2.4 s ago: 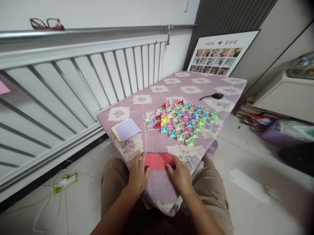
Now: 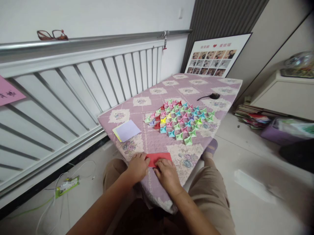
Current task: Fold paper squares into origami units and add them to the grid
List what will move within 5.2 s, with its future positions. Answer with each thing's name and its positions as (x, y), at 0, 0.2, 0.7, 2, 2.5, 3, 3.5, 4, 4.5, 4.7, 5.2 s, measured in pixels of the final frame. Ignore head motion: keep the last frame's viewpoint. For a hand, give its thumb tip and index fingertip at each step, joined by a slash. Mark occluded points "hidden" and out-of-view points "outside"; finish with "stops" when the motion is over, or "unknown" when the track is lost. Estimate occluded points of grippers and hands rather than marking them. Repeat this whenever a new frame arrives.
red origami paper: (159, 159) (159, 158) (160, 160) (160, 159) (161, 161) (161, 160) (162, 160) (155, 166) (156, 164) (160, 163) (161, 164)
left hand: (147, 166)/(150, 161) (148, 163)/(151, 162) (149, 169)/(151, 169) (150, 167)/(154, 164) (150, 171)/(153, 165) (150, 168)/(151, 167) (150, 167)/(152, 167) (148, 162)/(152, 163) (140, 152)/(144, 153) (155, 174)/(156, 164) (155, 171)/(159, 170)
right hand: (156, 168)/(155, 165) (157, 167)/(155, 165) (159, 169)/(157, 169) (159, 165)/(163, 168) (166, 165)/(166, 166) (158, 171)/(157, 167) (161, 169)/(160, 170) (160, 170)/(158, 173) (165, 164)/(163, 166) (167, 164)/(168, 159) (168, 166)/(166, 168)

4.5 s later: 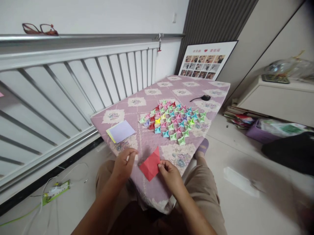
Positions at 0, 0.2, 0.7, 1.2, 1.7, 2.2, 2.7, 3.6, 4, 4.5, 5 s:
red origami paper: (151, 164) (154, 164) (156, 164) (156, 162) (155, 161) (156, 161) (157, 161) (156, 164) (158, 165) (152, 168) (153, 170)
left hand: (134, 153)/(138, 153) (149, 174)/(151, 164) (149, 172)/(153, 170) (148, 168)/(146, 169) (146, 165)/(142, 168) (147, 165)/(147, 164) (149, 174)/(151, 163) (148, 174)/(149, 163) (150, 176)/(145, 167) (154, 171)/(153, 172) (153, 172)/(154, 172)
right hand: (159, 164)/(157, 166) (161, 164)/(162, 159) (162, 166)/(160, 168) (157, 170)/(158, 171) (157, 166)/(160, 170) (158, 165)/(160, 168) (159, 164)/(164, 156) (159, 168)/(163, 155) (161, 168)/(169, 155) (162, 173)/(169, 159) (162, 175)/(160, 175)

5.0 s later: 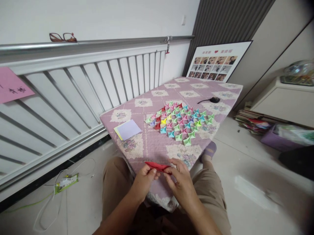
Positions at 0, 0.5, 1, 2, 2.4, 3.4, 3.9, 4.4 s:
red origami paper: (158, 166) (157, 168) (160, 178) (168, 185) (170, 181) (162, 174) (164, 177) (166, 183)
left hand: (158, 169)/(159, 168) (157, 173)/(160, 171) (156, 173)/(159, 167) (161, 180)/(168, 175) (161, 184)/(156, 179) (157, 183)/(158, 184) (159, 181)/(160, 184) (160, 184)/(158, 187)
right hand: (167, 172)/(164, 172) (162, 178)/(156, 173) (169, 184)/(156, 179) (169, 184)/(170, 188) (175, 182)/(168, 181) (170, 174)/(165, 177) (172, 178)/(167, 181) (176, 196)/(166, 192)

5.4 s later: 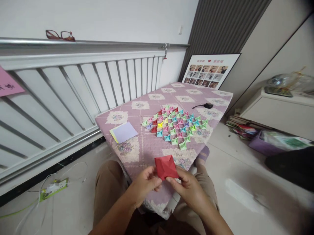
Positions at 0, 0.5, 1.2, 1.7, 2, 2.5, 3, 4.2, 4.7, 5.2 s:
red origami paper: (166, 168) (166, 172) (165, 177) (166, 180) (167, 184) (167, 191) (167, 192) (159, 175) (160, 169) (160, 169)
left hand: (162, 178)/(162, 171) (161, 181)/(162, 180) (160, 183)/(158, 188) (159, 185)/(158, 189) (159, 187)/(156, 191) (160, 188)/(155, 193) (159, 186)/(157, 189) (151, 174)/(152, 175) (149, 165)/(151, 166) (156, 169)/(155, 164)
right hand: (167, 177)/(166, 179) (167, 175)/(165, 174) (169, 172)/(173, 171) (168, 173)/(170, 168) (166, 175)/(169, 179) (161, 182)/(161, 182) (160, 179)/(162, 183) (161, 173)/(162, 177) (165, 169)/(163, 162) (166, 168)/(165, 163)

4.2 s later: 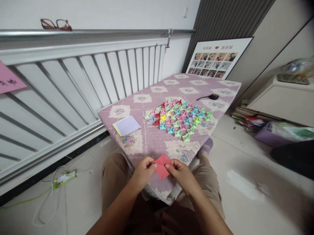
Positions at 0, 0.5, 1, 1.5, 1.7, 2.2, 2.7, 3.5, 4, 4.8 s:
red origami paper: (163, 166) (164, 160) stops
left hand: (156, 165)/(156, 166) (153, 157)/(155, 157) (160, 160)/(159, 156) (160, 159)/(161, 156) (160, 159)/(161, 156) (159, 159)/(160, 159) (158, 159)/(160, 159) (158, 170)/(163, 164) (159, 173)/(165, 167) (158, 173)/(165, 166)
right hand: (166, 164)/(166, 167) (169, 161)/(167, 154) (170, 160)/(169, 155) (170, 160)/(169, 156) (170, 160)/(170, 156) (171, 160)/(169, 155) (170, 161)/(169, 162) (168, 168)/(164, 163) (174, 165)/(172, 162) (170, 162)/(168, 163)

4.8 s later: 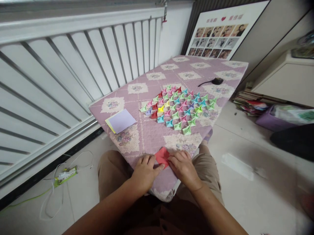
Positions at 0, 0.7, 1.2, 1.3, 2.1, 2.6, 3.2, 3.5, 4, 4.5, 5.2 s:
left hand: (157, 172)/(164, 164) (156, 170)/(166, 162) (156, 171)/(165, 163) (156, 170)/(164, 163) (157, 172)/(164, 164) (156, 173)/(164, 167) (158, 158)/(158, 153) (158, 158)/(158, 152) (158, 159)/(159, 153) (159, 159)/(158, 156) (157, 153)/(157, 154)
right hand: (169, 159)/(167, 160) (171, 167)/(165, 161) (173, 165)/(167, 158) (174, 162)/(170, 156) (168, 169)/(163, 162) (168, 159)/(171, 156) (168, 159)/(170, 153) (168, 160)/(170, 153) (168, 160)/(167, 153) (168, 159)/(168, 160) (165, 154)/(164, 155)

